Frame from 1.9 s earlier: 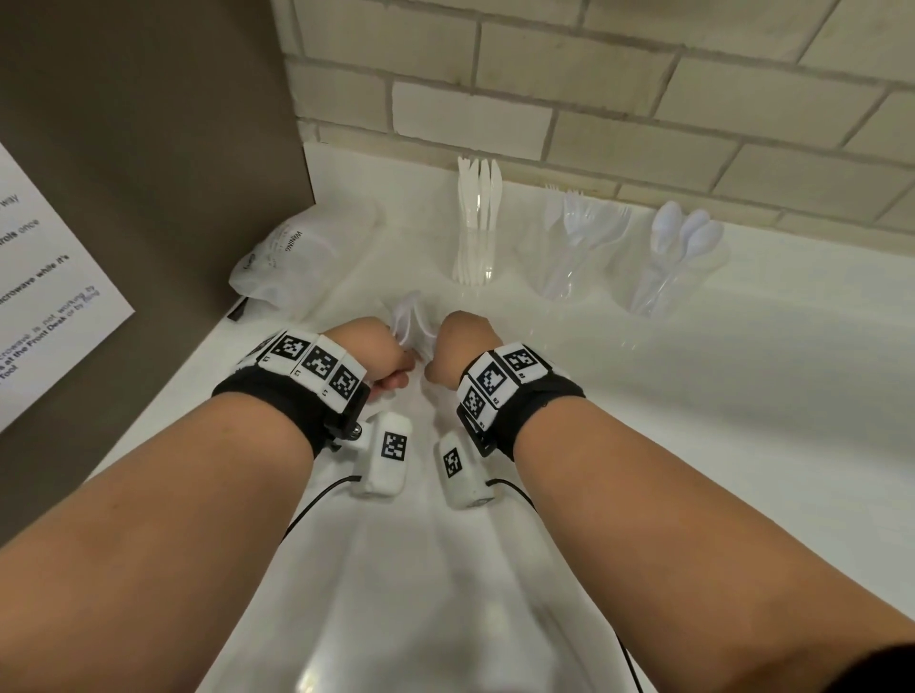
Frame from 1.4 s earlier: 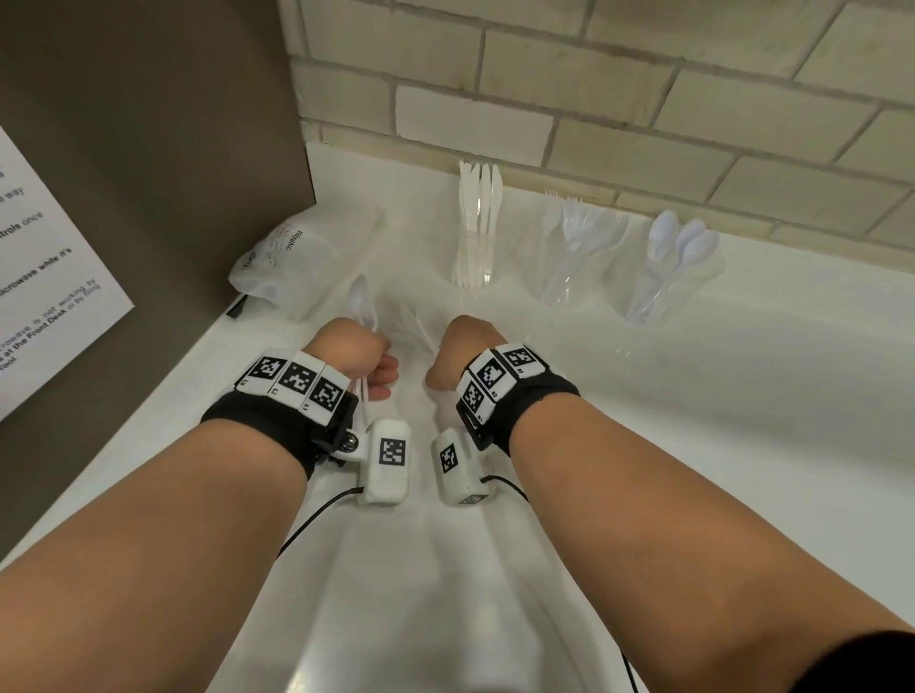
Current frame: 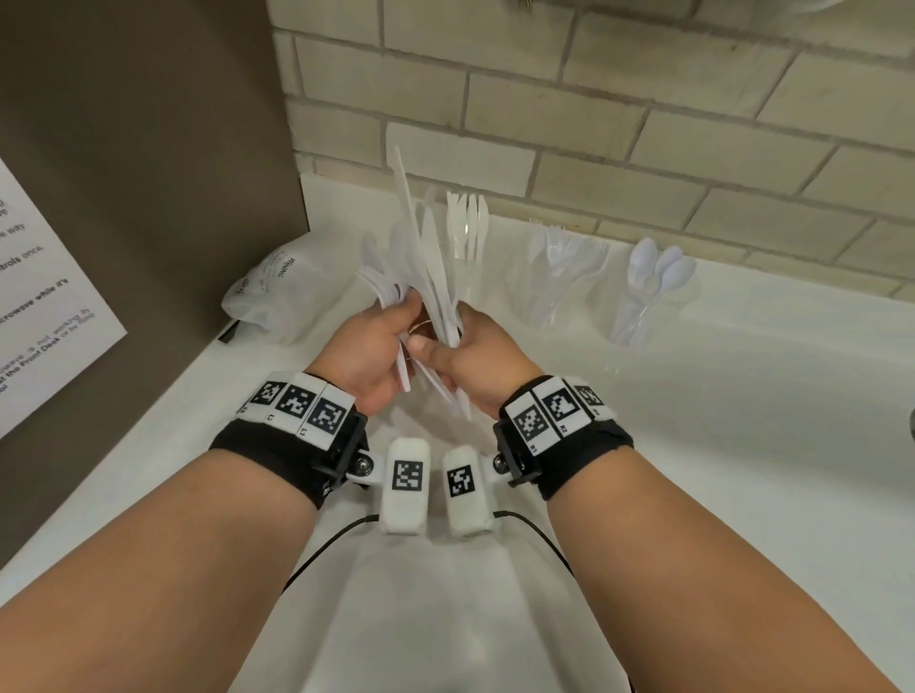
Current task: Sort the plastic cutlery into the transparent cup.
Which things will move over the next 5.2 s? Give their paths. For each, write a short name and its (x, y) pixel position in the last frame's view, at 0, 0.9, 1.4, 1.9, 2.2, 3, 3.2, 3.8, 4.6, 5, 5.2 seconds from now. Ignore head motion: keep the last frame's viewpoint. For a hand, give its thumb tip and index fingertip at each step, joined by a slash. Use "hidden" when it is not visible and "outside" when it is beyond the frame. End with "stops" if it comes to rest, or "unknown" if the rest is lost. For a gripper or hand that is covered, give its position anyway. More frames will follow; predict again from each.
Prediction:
bunch of white plastic cutlery: (422, 293) (463, 334) (472, 266) (458, 274) (434, 300) (413, 323) (414, 329) (414, 345) stops
white plastic knives: hidden hidden hidden hidden hidden (426, 304) (432, 289) (498, 240) (577, 184) (496, 275) (489, 280)
left hand: (422, 291)/(455, 301) (434, 232)/(463, 232) (409, 296)/(473, 313) (427, 265)/(475, 310) (482, 324)/(487, 316) (467, 328)/(463, 304) (474, 341)/(453, 355) (459, 347)/(490, 343) (463, 365)/(483, 357) (459, 358)/(474, 351) (453, 359)/(471, 350)
right hand: (410, 338)/(411, 316) (442, 400)/(439, 390) (414, 310)/(418, 290) (414, 328)/(412, 317) (393, 397)/(391, 382) (414, 272)/(415, 275) (442, 230)/(443, 241) (455, 253)/(456, 241) (626, 141)/(602, 151) (473, 296)/(446, 280) (474, 308)/(441, 308)

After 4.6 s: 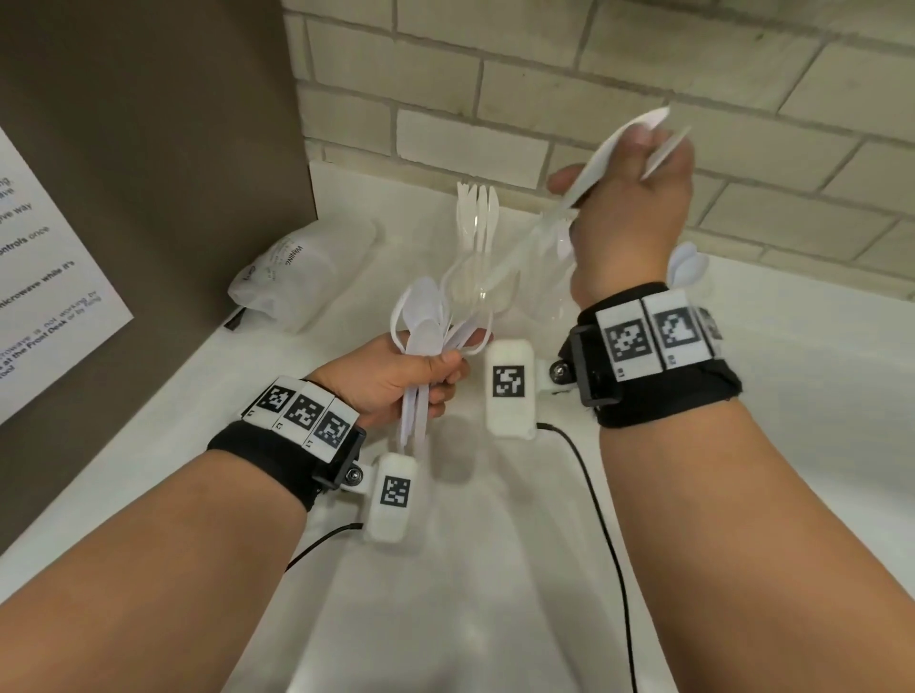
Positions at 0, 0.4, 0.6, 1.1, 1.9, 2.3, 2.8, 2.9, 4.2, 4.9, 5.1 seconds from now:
bunch of white plastic cutlery: (425, 343) (424, 343) (420, 341) (422, 346) (399, 348) (371, 310) (386, 304) (392, 304) (434, 322) (434, 335) (433, 333)
white plastic knives: (593, 174) (506, 268) (499, 272) (491, 280) (571, 190) (524, 101) hidden hidden hidden hidden hidden
handful of plastic forks: hidden hidden hidden hidden hidden hidden hidden hidden (518, 293) (551, 232) (552, 218)
left hand: (470, 358)/(491, 350) (467, 350)/(482, 344) (461, 351)/(479, 343) (464, 364)/(463, 360) (438, 338)/(449, 344) (408, 287)/(404, 309) (421, 289)/(415, 305) (427, 289)/(422, 305) (474, 319)/(491, 323) (471, 354)/(490, 351) (475, 339)/(482, 337)
right hand: (646, 130)/(621, 141) (482, 288)/(455, 271) (483, 301)/(449, 299) (454, 317)/(458, 312) (576, 173)/(566, 175) (500, 85)/(495, 85) (462, 175)/(500, 150) (475, 159)/(502, 133) (525, 256)/(512, 264) (546, 204)/(534, 212) (548, 196)/(561, 175)

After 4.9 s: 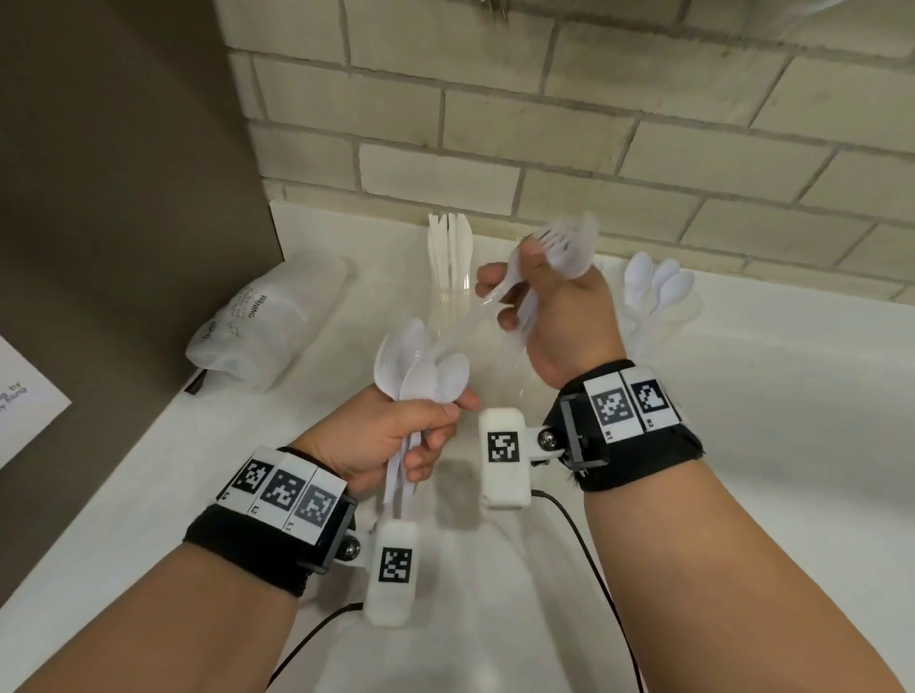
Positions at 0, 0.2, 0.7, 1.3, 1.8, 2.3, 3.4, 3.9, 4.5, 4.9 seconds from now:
bunch of white plastic cutlery: (415, 393) (414, 389) (416, 382) (418, 387) (430, 379) (428, 385) (431, 387) (473, 394) (669, 266) hidden
handful of plastic forks: (532, 272) (532, 260) (470, 310) (515, 270) (478, 307) (519, 280) hidden hidden hidden hidden
translucent zip packaging bag: (266, 321) (266, 321) (266, 321) (266, 321) (266, 321) (266, 321) (266, 321) (266, 321) (273, 307) (290, 300)
left hand: (457, 411)/(478, 404) (460, 393)/(468, 387) (462, 378)/(458, 359) (462, 381)/(459, 385) (473, 376)/(463, 389) (466, 382)/(453, 397) (454, 368)/(469, 386) (509, 378)/(513, 406) (310, 349)/(292, 299) (288, 370)/(302, 320)
right hand: (524, 243)/(512, 251) (526, 237)/(538, 215) (428, 333)/(444, 339) (474, 255)/(497, 236) (442, 326)/(445, 324) (491, 268)/(485, 270) (570, 217)/(567, 204) (482, 341)/(477, 345) (704, 206)/(693, 200) (659, 287)/(657, 255)

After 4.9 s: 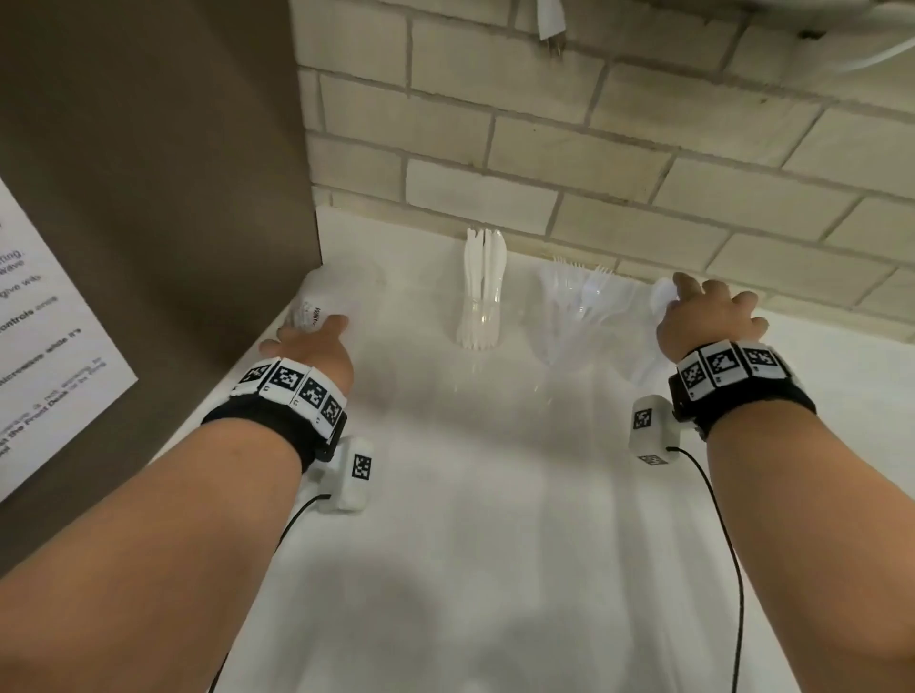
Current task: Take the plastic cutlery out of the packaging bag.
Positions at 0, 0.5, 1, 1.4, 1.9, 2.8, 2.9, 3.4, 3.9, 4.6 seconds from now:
translucent zip packaging bag: (332, 300) (449, 376) (501, 455) (480, 469) (507, 500) (596, 479) (610, 478) (613, 474) (595, 457) (581, 451)
bunch of white plastic cutlery: hidden hidden (491, 474) (473, 494) (522, 546) (550, 595) (556, 575) (573, 547) hidden hidden
left hand: (327, 366)/(341, 320) (442, 459)/(464, 422) (420, 434)/(421, 381) (503, 400)/(489, 379) (483, 353)/(503, 345) (622, 275)/(627, 264) (569, 262)/(578, 257) (541, 301)/(516, 301) (610, 344)/(561, 331) (529, 357)/(512, 357)
right hand: (686, 313)/(685, 282) (519, 351)/(521, 354) (532, 443)/(549, 427) (521, 410)/(512, 420) (618, 332)/(566, 357) (738, 265)/(743, 281) (794, 255)/(795, 267) (798, 282)/(787, 286) (622, 280)/(602, 334) (621, 345)/(678, 242)

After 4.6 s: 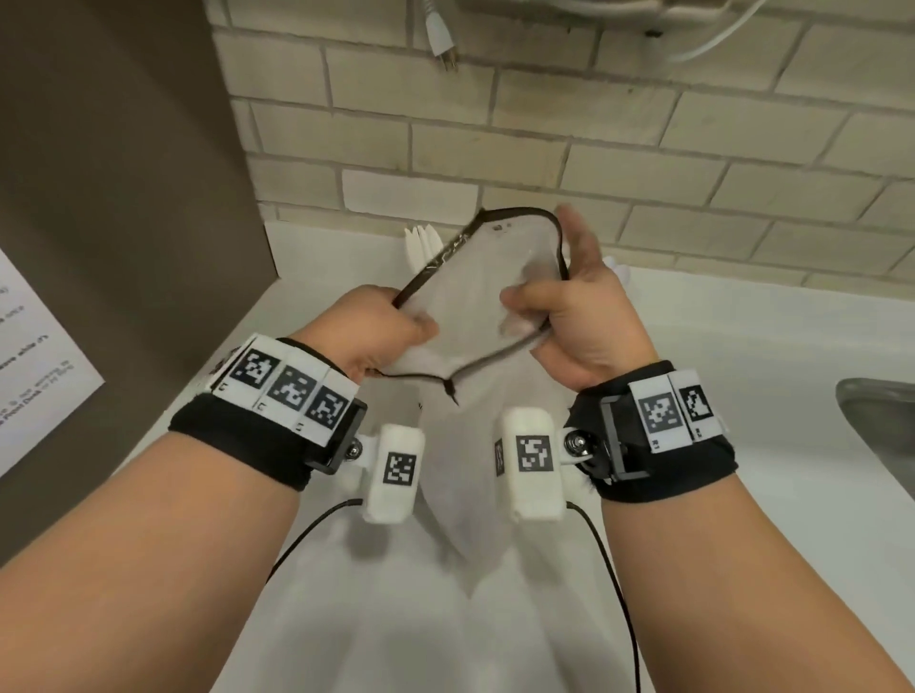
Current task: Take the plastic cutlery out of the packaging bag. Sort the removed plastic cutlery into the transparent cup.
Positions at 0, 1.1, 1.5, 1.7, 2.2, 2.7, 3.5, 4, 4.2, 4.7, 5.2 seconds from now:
translucent zip packaging bag: (472, 379) (431, 454) (422, 481) (424, 480) (414, 475) (410, 457) (405, 463) (402, 472) (402, 473) (395, 481) (393, 438)
bunch of white plastic cutlery: hidden (418, 534) (423, 469) (420, 468) (408, 459) (400, 445) (387, 451) (382, 450) (380, 453) (403, 402) (491, 307)
left hand: (443, 320)/(431, 323) (385, 434)/(422, 395) (402, 463)/(411, 412) (400, 499)/(432, 421) (369, 475)/(388, 403) (353, 419)/(373, 385) (348, 446)/(374, 401) (356, 467)/(377, 423) (357, 481)/(374, 421) (342, 468)/(374, 418) (312, 446)/(357, 410)
right hand: (507, 296)/(541, 208) (481, 399)/(464, 359) (433, 487)/(453, 447) (437, 445)/(421, 420) (427, 433)/(415, 411) (419, 463)/(443, 457) (397, 469)/(413, 444) (398, 472)/(400, 448) (392, 477)/(403, 464) (392, 424)/(405, 440) (464, 278)/(465, 285)

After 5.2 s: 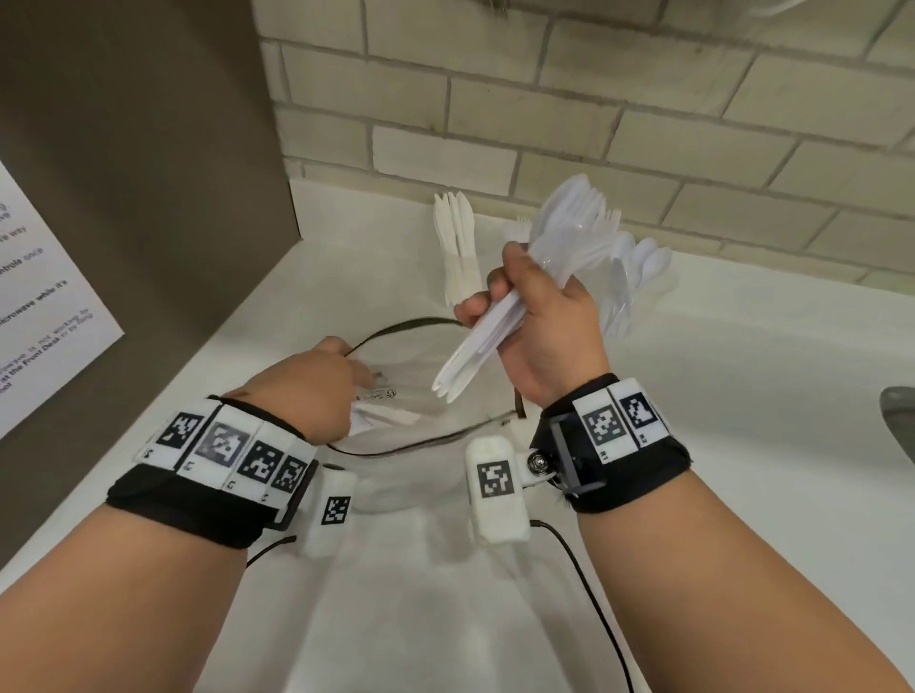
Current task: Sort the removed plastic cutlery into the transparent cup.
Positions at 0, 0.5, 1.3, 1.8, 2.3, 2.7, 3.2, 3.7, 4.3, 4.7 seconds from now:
translucent zip packaging bag: (415, 414) (447, 442) stops
bunch of white plastic cutlery: (529, 283) (483, 196) (436, 269) (410, 297) (419, 310) (417, 325) (415, 332) stops
white plastic knives: hidden hidden hidden hidden hidden hidden hidden (442, 325) (461, 287) (478, 259)
left hand: (329, 415)/(376, 381) (402, 270)/(489, 300) (478, 276)/(496, 298) (454, 313)/(475, 314) (459, 317)/(491, 322) (448, 311)/(493, 317) (452, 319)/(482, 329) (453, 337)/(486, 336) stops
right hand: (503, 250)/(504, 257) (423, 198)/(444, 185) (389, 377)/(374, 340) (473, 193)/(462, 172) (455, 215)/(466, 201) (489, 261)/(468, 223) (443, 298)/(445, 294) (451, 258)/(459, 262) (447, 281)/(443, 287) (469, 248)/(454, 261)

